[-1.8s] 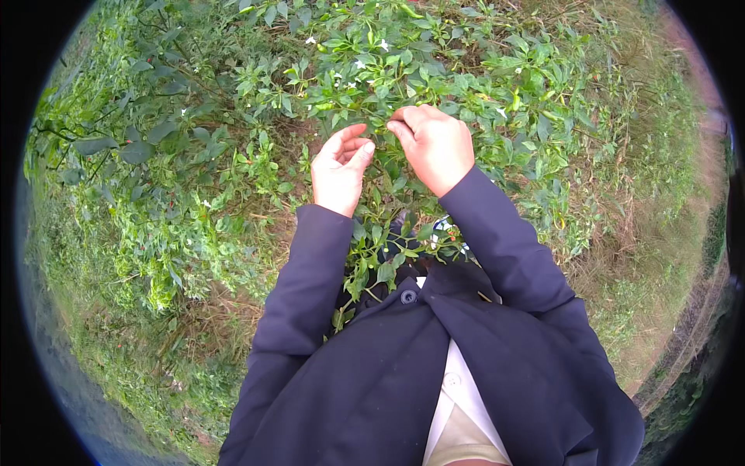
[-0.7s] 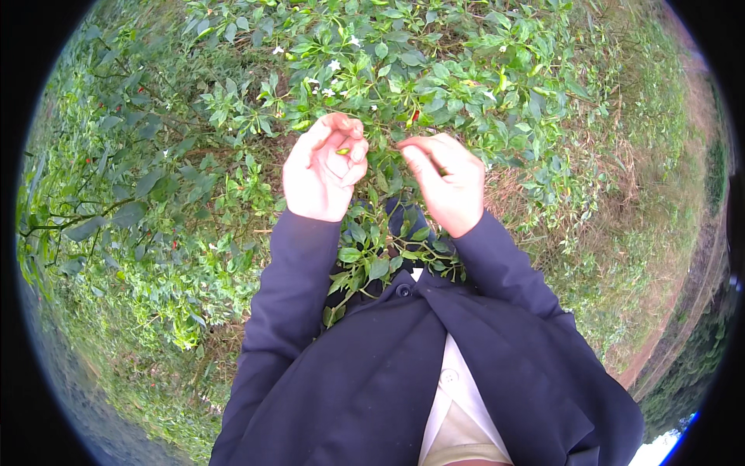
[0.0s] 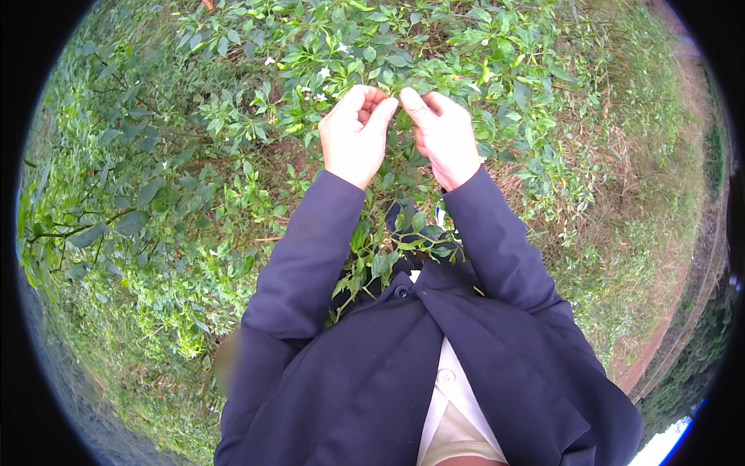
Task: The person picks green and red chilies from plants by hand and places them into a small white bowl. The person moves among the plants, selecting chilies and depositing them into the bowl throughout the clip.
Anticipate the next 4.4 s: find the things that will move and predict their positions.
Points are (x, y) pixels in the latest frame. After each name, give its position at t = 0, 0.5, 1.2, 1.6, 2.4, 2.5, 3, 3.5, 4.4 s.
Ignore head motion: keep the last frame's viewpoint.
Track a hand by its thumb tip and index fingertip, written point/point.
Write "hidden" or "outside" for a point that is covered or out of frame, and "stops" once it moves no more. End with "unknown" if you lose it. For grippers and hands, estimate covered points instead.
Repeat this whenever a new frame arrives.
handful of green chilies: hidden hidden hidden hidden hidden hidden (332, 183) (366, 184) (437, 189)
left hand: (392, 102)/(382, 98) (377, 122)/(368, 113) (351, 128)/(349, 123) (352, 131)/(356, 129) (335, 168)/(327, 172) (353, 170)/(343, 170) (321, 173)/(330, 176) (330, 151)/(327, 142) (390, 197)/(388, 196)
right hand: (407, 94)/(408, 115) (397, 103)/(406, 130) (386, 114)/(401, 140) (375, 122)/(403, 152) (401, 122)/(396, 138) (399, 121)/(394, 139) (410, 110)/(412, 124) (328, 130)/(343, 127) (424, 155)/(425, 184)

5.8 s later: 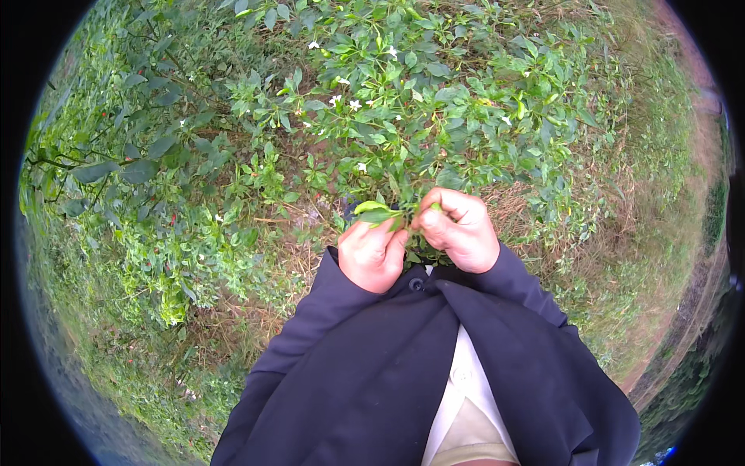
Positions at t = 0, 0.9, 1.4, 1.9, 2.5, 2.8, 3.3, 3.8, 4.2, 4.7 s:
handful of green chilies: (434, 209) (396, 203) (399, 210) (426, 190) (361, 231) (338, 237) (294, 159) (277, 176) hidden hidden
left hand: (397, 233)/(396, 227) (388, 213)/(383, 191) (378, 197)/(387, 202) (259, 194)/(265, 204) (224, 204)/(234, 201) (222, 151)/(218, 161) (254, 178)/(258, 179) (265, 194)/(266, 193) (284, 214)/(284, 209) (284, 177)/(275, 189)
right hand: (422, 211)/(417, 221) (413, 210)/(415, 209) (405, 226)/(399, 193) (408, 153)/(411, 196) (331, 221)/(322, 238) (312, 229)/(301, 246) (280, 161)/(280, 154) (265, 187)/(265, 181) (289, 185)/(288, 193) (305, 155)/(303, 163)

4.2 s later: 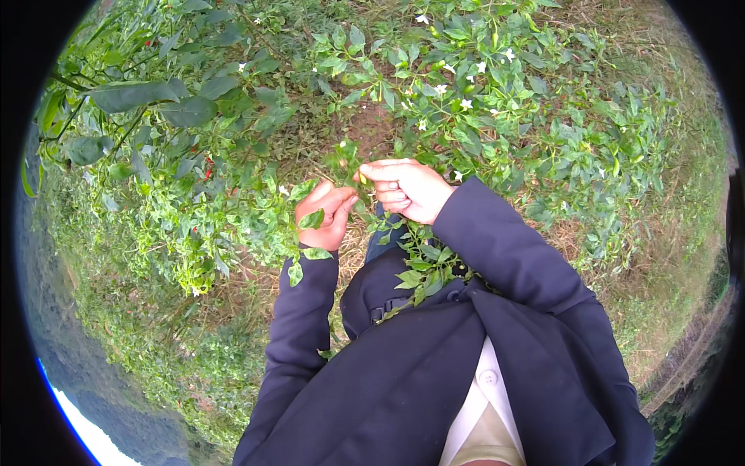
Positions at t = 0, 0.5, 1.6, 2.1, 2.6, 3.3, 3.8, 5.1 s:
left hand: (351, 198)/(352, 193) (353, 155)/(337, 166) (329, 187)/(346, 197) (342, 188)/(357, 197) (350, 181)/(365, 193) (425, 87)/(412, 82) (446, 150)/(452, 148) (449, 196)/(452, 191)
right hand: (368, 170)/(364, 178) (387, 138)/(380, 146) (381, 131)/(392, 133) (394, 128)/(397, 128) (364, 134)/(371, 138) (510, 143)/(489, 159) (489, 174)/(492, 167) (492, 198)/(495, 190)

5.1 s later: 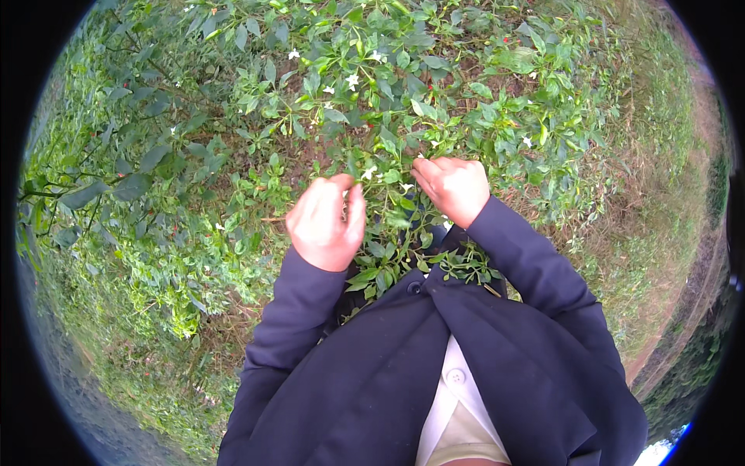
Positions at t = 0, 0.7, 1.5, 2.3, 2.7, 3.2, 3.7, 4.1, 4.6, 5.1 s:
handful of green chilies: hidden hidden (469, 195) (414, 131) (417, 160) (420, 158) (424, 155) (428, 153) (427, 173) (426, 219)
left hand: (354, 187)/(351, 181) (397, 168)/(392, 166) (432, 189)/(437, 174) (461, 219)/(466, 213) (442, 201)/(445, 194) (387, 141)/(388, 141) (391, 127)/(395, 132) (397, 119)/(401, 123) (402, 225)/(396, 225) (402, 229)/(401, 222)
right hand: (420, 176)/(422, 167) (434, 189)/(434, 180) (448, 198)/(452, 184) (403, 110)/(411, 133) (399, 140)/(394, 142) (414, 121)/(408, 124) (410, 136)/(406, 143) (425, 133)/(419, 151) (403, 181)/(400, 186) (418, 194)/(411, 212)

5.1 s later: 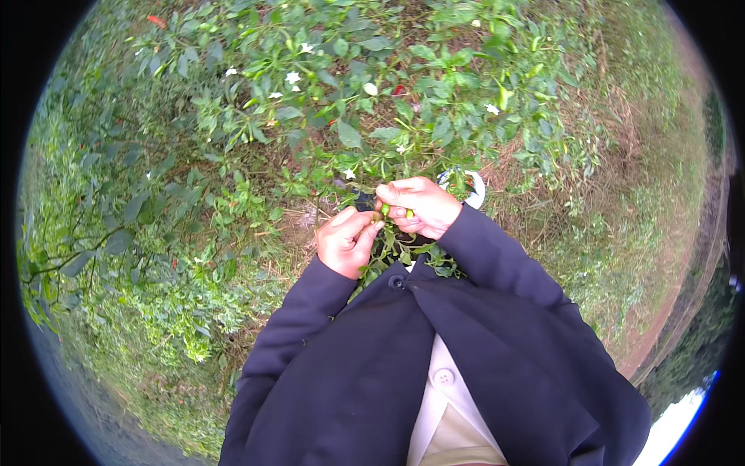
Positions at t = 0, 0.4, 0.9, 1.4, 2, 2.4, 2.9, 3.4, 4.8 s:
handful of green chilies: (398, 212) (533, 225) (487, 199) hidden hidden hidden hidden hidden hidden
small bunch of green chilies: hidden hidden hidden hidden hidden (391, 74) (406, 82) (384, 94) hidden
left hand: (377, 225)/(374, 219) (309, 191)/(325, 180) (300, 266)/(325, 257) (286, 135)/(304, 126) (370, 99)/(375, 101) (366, 92)/(370, 94) (382, 99)/(383, 102) (380, 103)/(379, 104) (267, 169)/(277, 171)
right hand: (383, 189)/(380, 207) (535, 207)/(530, 211) (506, 185)/(498, 187) (326, 97)/(319, 92) (378, 80)/(379, 75) (398, 60)/(390, 65) (388, 85)/(391, 79) (377, 79)/(383, 87) (264, 158)/(266, 150)

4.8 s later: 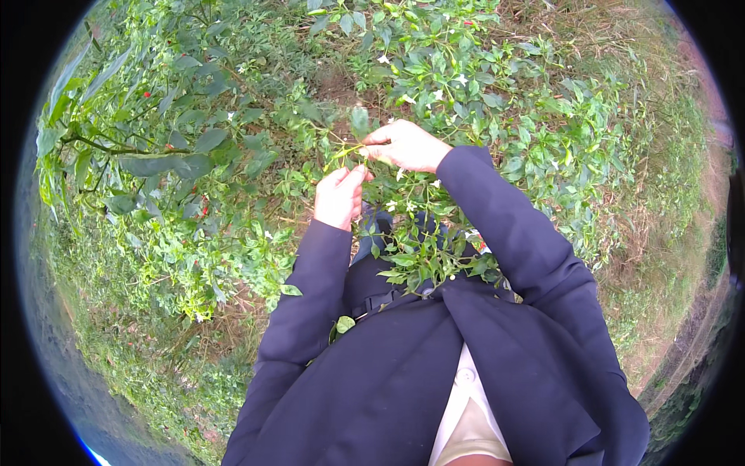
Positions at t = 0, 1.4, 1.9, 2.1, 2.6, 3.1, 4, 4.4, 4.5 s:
small bunch of green chilies: hidden hidden (453, 121) hidden hidden hidden (458, 100) (440, 95) (443, 94)
left hand: (362, 168)/(369, 174) (397, 129)/(408, 139) (410, 149)/(420, 148) (407, 152)/(413, 153) (401, 96)/(397, 88) (413, 67)/(399, 69) (412, 64)/(412, 66) (408, 67)/(406, 80) (403, 63)/(403, 77)
right hand: (366, 158)/(363, 151) (441, 101)/(452, 98) (441, 102)/(437, 115) (421, 124)/(418, 127) (445, 101)/(438, 110) (455, 90)/(441, 107) (441, 87)/(431, 84) (420, 85)/(417, 83) (425, 84)/(420, 81)

